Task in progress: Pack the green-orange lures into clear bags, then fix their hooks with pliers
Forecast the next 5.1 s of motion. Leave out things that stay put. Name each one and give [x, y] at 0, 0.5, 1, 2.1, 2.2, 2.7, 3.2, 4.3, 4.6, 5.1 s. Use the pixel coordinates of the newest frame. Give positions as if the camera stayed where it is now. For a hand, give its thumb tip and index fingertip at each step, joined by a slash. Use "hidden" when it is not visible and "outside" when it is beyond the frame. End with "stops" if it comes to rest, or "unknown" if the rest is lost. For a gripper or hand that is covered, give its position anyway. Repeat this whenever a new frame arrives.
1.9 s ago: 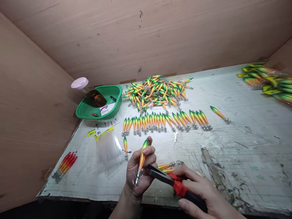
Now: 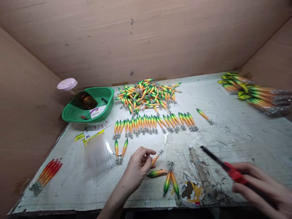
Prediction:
red and black pliers: [234, 173] [187, 167] [187, 170] [199, 172] [196, 174] [192, 176] [194, 178] [200, 167] [209, 164] [211, 166]
green-orange lure: [154, 161] [152, 162] [154, 161] [133, 143] stops
green-orange lure: [158, 173] [158, 173] [158, 173] [157, 163] [155, 159] [159, 161] [163, 159] [152, 147] [148, 149] [137, 143]
green-orange lure: [174, 182] [174, 182] [174, 182] [174, 182] [174, 182] [174, 182] [174, 182] [174, 182] [174, 182] [176, 170]
left hand: [155, 156]/[156, 155] [154, 150]/[155, 153] [159, 155]/[157, 156] [160, 160]/[163, 159] [159, 157]/[163, 156] [164, 161]/[169, 151] [163, 164]/[169, 153] [150, 150]/[156, 145] [150, 148]/[152, 150] [167, 167]/[171, 164]
right hand: [232, 185]/[227, 180] [187, 178]/[184, 177] [187, 180]/[184, 179] [200, 181]/[195, 176] [198, 186]/[194, 182] [193, 187]/[188, 186] [196, 187]/[194, 193] [203, 178]/[198, 175] [211, 174]/[205, 168] [211, 176]/[206, 170]

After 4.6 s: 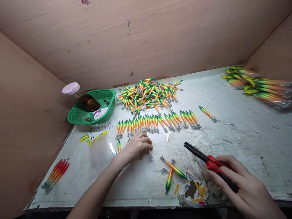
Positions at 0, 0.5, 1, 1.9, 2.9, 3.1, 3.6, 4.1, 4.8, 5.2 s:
red and black pliers: [211, 164] [213, 166] [215, 166] [199, 183] [194, 181] [194, 181] [196, 179] [193, 169] [195, 169] [192, 171]
green-orange lure: [149, 148] [135, 144] stops
green-orange lure: [175, 170] [177, 169] [153, 141] [155, 150] [157, 153] [158, 153] [160, 154] [154, 150] [158, 154] [157, 153]
left hand: [151, 148]/[154, 150] [168, 167]/[172, 164] [156, 139]/[157, 135] [159, 146]/[159, 140] [168, 151]/[160, 145] [169, 151]/[161, 146] [167, 153]/[160, 148] [157, 152]/[148, 148] [162, 158]/[158, 146] [158, 157]/[164, 147]
right hand: [213, 173]/[207, 168] [214, 176]/[208, 169] [214, 178]/[210, 172] [200, 194]/[205, 204] [197, 192]/[193, 195] [197, 191]/[195, 195] [198, 185]/[200, 191] [192, 179]/[190, 183] [193, 180]/[189, 178] [194, 183]/[190, 181]

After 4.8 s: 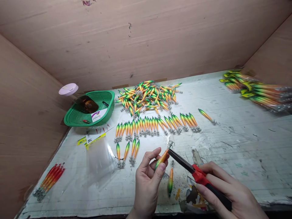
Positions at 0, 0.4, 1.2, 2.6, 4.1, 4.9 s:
red and black pliers: [198, 175] [196, 177] [197, 179] [205, 171] [204, 182] [210, 172]
green-orange lure: [162, 159] [161, 158] [160, 161] [140, 152] [137, 148] [137, 148]
green-orange lure: [171, 182] [171, 182] [171, 182] [171, 182] [168, 167] [147, 155]
left hand: [164, 163]/[160, 150] [160, 162]/[165, 151] [159, 166]/[167, 159] [141, 152]/[144, 158] [171, 167]/[173, 172] [148, 153]/[150, 158]
right hand: [197, 185]/[193, 183] [198, 189]/[194, 187] [199, 191]/[200, 196] [206, 180]/[203, 181] [206, 194]/[208, 201] [212, 182]/[208, 180]

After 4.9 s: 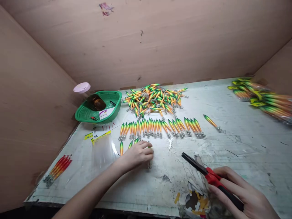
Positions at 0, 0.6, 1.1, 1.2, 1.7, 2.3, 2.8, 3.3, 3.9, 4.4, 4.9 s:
red and black pliers: [211, 177] hidden hidden hidden [213, 159] [213, 162] [215, 165] [212, 165] [211, 165] [209, 166] [205, 165]
green-orange lure: [149, 155] [144, 146] stops
green-orange lure: hidden hidden [171, 121] [175, 126] [179, 137] [178, 141] [179, 141] [176, 143] [172, 146] [171, 147] [168, 147]
left hand: [151, 153]/[152, 158] [163, 109]/[162, 105] [172, 116]/[175, 120] [176, 124]/[180, 127] [180, 138]/[185, 133] [173, 146]/[185, 135] [170, 148]/[187, 136] [167, 154]/[181, 138] [168, 153]/[177, 141] [167, 154]/[177, 142] [165, 152]/[171, 143]

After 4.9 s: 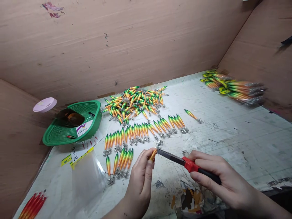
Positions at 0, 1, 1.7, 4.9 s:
red and black pliers: [190, 165] [182, 164] [180, 170] [210, 156]
green-orange lure: [153, 155] [145, 158] [146, 157] [133, 158]
left hand: [150, 161]/[156, 149] [147, 159]/[152, 154] [150, 154]/[151, 164] [162, 121]/[161, 121]
right hand: [192, 172]/[196, 184] [183, 173]/[182, 178] [181, 175]/[188, 189] [214, 160]/[215, 174]

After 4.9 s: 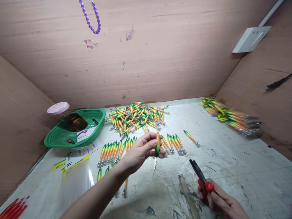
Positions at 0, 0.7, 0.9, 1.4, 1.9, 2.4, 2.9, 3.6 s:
red and black pliers: [206, 185] [193, 183] [194, 184] [194, 184] [191, 183] [191, 187] [190, 188] [188, 188]
green-orange lure: [158, 144] [158, 164] [158, 164] [157, 166] [155, 165] [155, 167] [154, 169] [153, 170]
left hand: [160, 140]/[160, 140] [157, 169]/[163, 159] [156, 170]/[164, 159] [155, 170]/[164, 159] [154, 169]/[162, 158] [151, 175]/[162, 159] [151, 177]/[161, 160] [149, 177]/[158, 164]
right hand: [209, 190]/[211, 208] [194, 193]/[192, 199] [193, 194]/[191, 202] [194, 195]/[193, 203] [192, 194]/[192, 203] [192, 198]/[193, 209] [191, 198]/[190, 209] [189, 198]/[188, 210]

